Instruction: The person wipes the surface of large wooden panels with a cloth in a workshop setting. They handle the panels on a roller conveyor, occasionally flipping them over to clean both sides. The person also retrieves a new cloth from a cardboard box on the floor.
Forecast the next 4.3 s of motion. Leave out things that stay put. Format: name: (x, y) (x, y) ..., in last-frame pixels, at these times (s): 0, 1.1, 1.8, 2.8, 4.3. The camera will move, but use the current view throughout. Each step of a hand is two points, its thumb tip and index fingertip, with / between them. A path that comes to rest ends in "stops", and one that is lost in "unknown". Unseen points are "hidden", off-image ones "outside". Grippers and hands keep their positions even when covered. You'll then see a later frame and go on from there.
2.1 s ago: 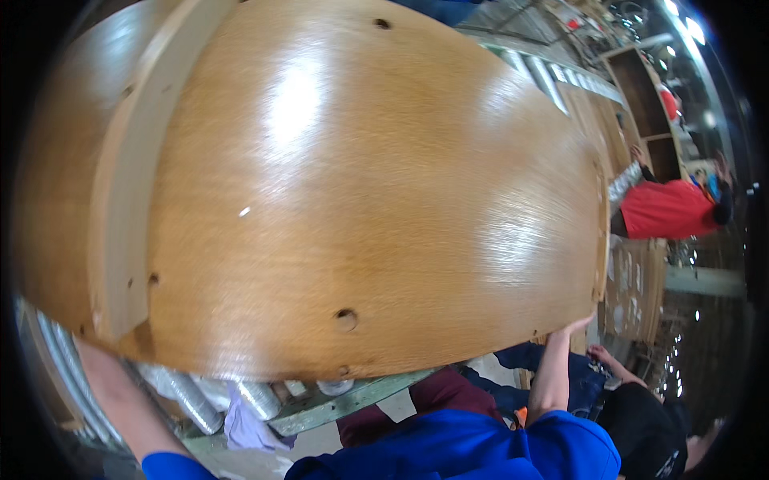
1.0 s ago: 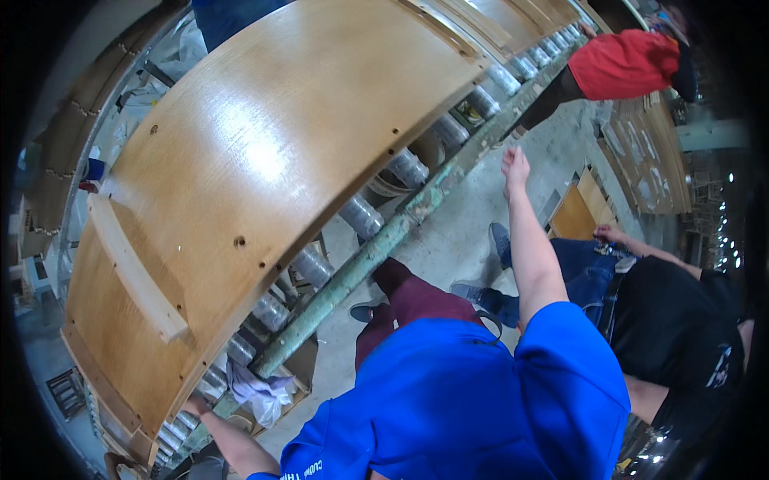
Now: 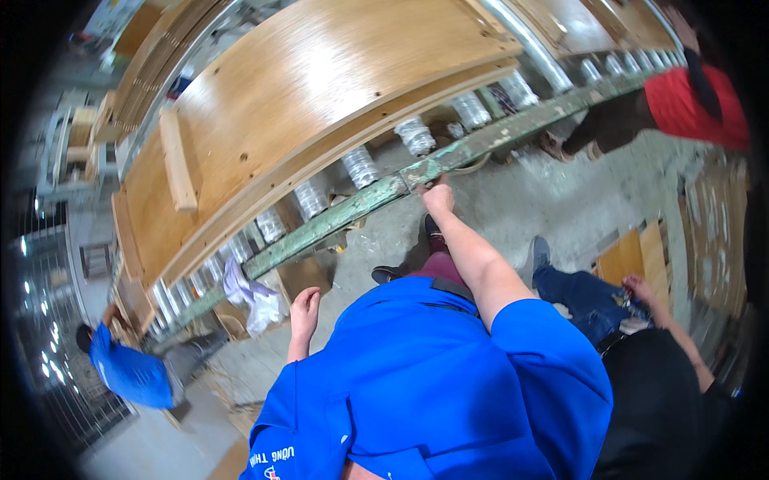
small whitish cone-shaped plastic pouch: hidden (312, 266) (279, 273) (184, 220) (139, 279)
left hand: (317, 294)/(318, 290) (323, 275)/(337, 265) (285, 296)/(298, 286) (187, 233)/(199, 225) (164, 228)/(167, 235)
right hand: (420, 182)/(436, 176) (330, 279)/(324, 273) (291, 277)/(281, 272) (193, 222)/(186, 220) (135, 277)/(138, 277)

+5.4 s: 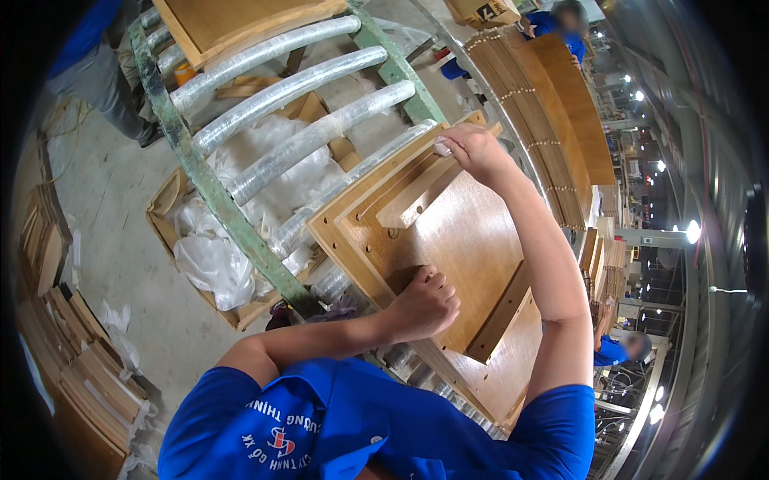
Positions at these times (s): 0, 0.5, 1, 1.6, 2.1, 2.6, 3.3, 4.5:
small whitish cone-shaped plastic pouch: (443, 148) (447, 147) (473, 126) (487, 113) (478, 108) (410, 195) (492, 121) (404, 244)
left hand: (454, 313)/(445, 309) (453, 316)/(444, 310) (454, 322)/(446, 313) (455, 324)/(447, 317) (456, 322)/(449, 313) (457, 319)/(450, 313) (456, 319)/(449, 314) (313, 356)/(310, 351)
right hand: (446, 141)/(442, 137) (449, 139)/(445, 138) (477, 120)/(473, 117) (489, 108)/(487, 107) (484, 111)/(474, 101) (420, 189)/(411, 180) (493, 115)/(494, 119) (413, 249)/(406, 227)

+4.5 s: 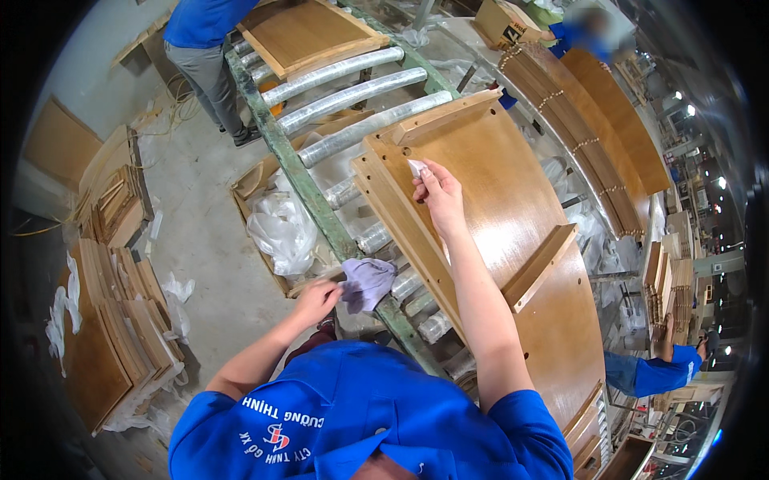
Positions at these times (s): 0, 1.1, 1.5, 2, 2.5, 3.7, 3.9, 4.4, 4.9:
small whitish cone-shaped plastic pouch: (418, 169) (394, 158) (394, 159) (425, 201) (468, 281) (513, 361) (516, 372) (523, 386) (538, 420)
left hand: (340, 293)/(339, 292) (271, 307)/(269, 312) (266, 311)/(264, 315) (272, 303)/(270, 308) (283, 294)/(279, 298) (320, 302)/(313, 303) (333, 306)/(325, 306) (388, 338)/(386, 336) (455, 355)/(468, 351)
right hand: (424, 170)/(420, 159) (400, 158)/(402, 150) (400, 157)/(401, 151) (432, 205)/(433, 199) (475, 285)/(476, 278) (515, 364)/(517, 361) (520, 375)/(521, 372) (526, 389)/(527, 387) (541, 421)/(540, 421)

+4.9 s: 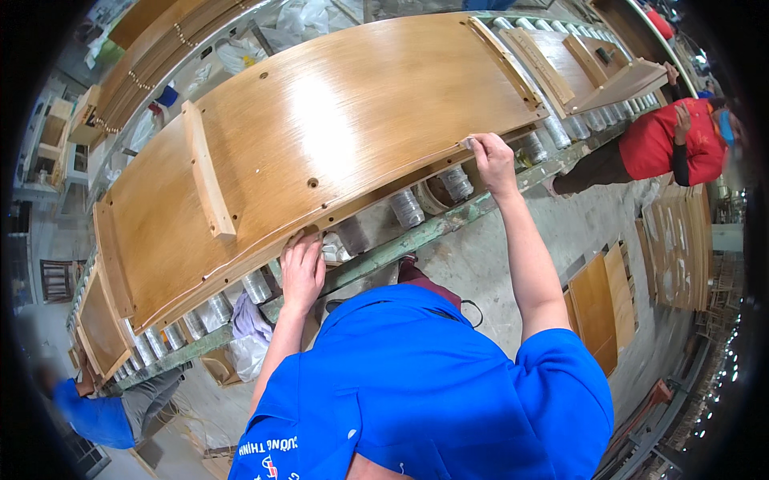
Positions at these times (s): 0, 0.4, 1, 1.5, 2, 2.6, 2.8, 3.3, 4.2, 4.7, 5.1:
small whitish cone-shaped plastic pouch: (469, 144) (469, 144) (534, 122) (542, 118) (555, 111) (492, 27) (474, 20) (467, 20) (503, 56) (512, 65) (537, 99)
left hand: (321, 259)/(319, 243) (335, 237)/(328, 213) (331, 228)/(323, 213) (330, 229)/(318, 213) (326, 232)/(312, 215) (324, 237)/(312, 217) (328, 239)/(315, 223) (331, 240)/(319, 220) (322, 240)/(311, 220) (323, 238)/(314, 213) (322, 235)/(311, 219)
right hand: (472, 141)/(472, 139) (476, 141)/(475, 140) (538, 120)/(536, 119) (548, 116)/(546, 117) (559, 111)/(556, 110) (492, 23)/(487, 22) (474, 16)/(471, 16) (468, 15)/(467, 18) (506, 52)/(503, 56) (514, 62)/(512, 65) (539, 95)/(537, 98)

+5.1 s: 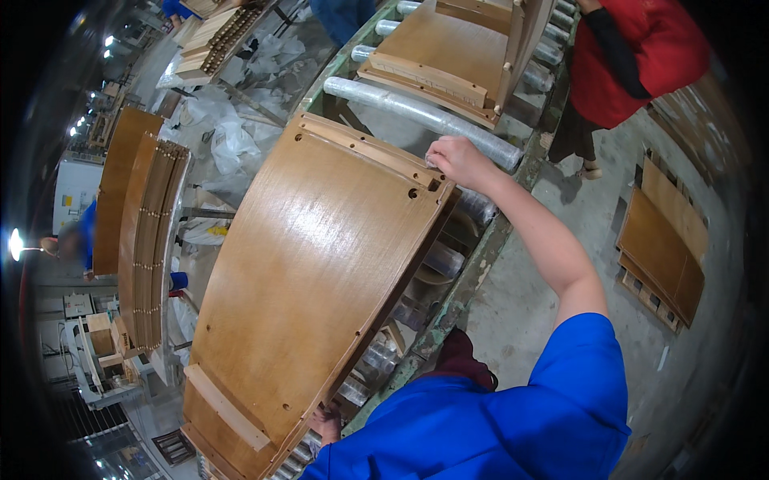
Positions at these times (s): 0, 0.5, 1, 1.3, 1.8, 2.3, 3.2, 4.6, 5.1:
small whitish cone-shaped plastic pouch: (431, 162) (445, 174) (376, 122) (324, 116) (304, 117) (360, 136) (436, 231) (294, 478) (292, 474)
right hand: (429, 156)/(432, 157) (448, 171)/(451, 171) (370, 120)/(367, 123) (321, 115)/(320, 113) (307, 119)/(310, 120) (360, 141)/(365, 142) (429, 224)/(419, 219) (294, 478)/(294, 476) (301, 476)/(305, 477)

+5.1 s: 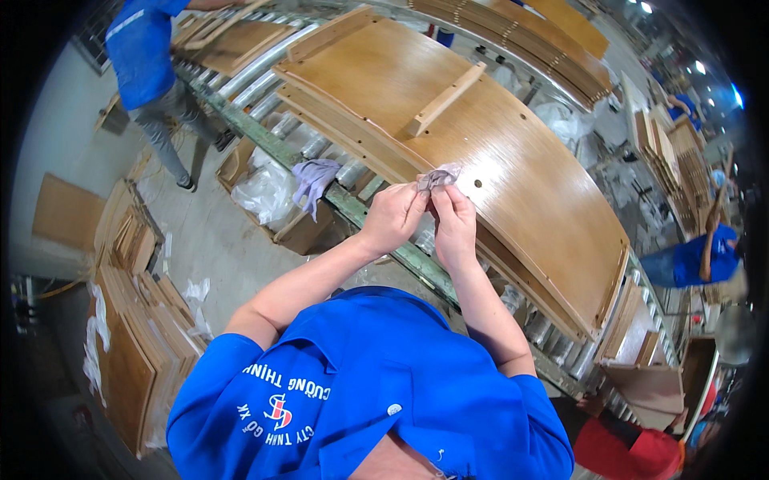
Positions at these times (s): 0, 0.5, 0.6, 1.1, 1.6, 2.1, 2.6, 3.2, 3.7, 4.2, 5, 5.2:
small whitish cone-shaped plastic pouch: (440, 178) (423, 184) (428, 183) (411, 174) (397, 169) (413, 126) (475, 113) (489, 82) (476, 86) (481, 97) (469, 91) (457, 104)
left hand: (427, 194)/(426, 199) (420, 200)/(429, 212) (422, 199)/(427, 206) (406, 188)/(420, 199) (392, 190)/(392, 186) (393, 160)/(393, 175) (406, 70)/(404, 68) unknown
right hand: (434, 189)/(421, 189) (424, 194)/(406, 189) (426, 192)/(405, 185) (417, 176)/(396, 172) (400, 184)/(378, 175) (419, 133)/(414, 129) (476, 116)/(477, 107) (490, 77)/(491, 80) (476, 84)/(476, 88) (485, 95)/(484, 93) (470, 94)/(470, 94) (458, 109)/(457, 109)

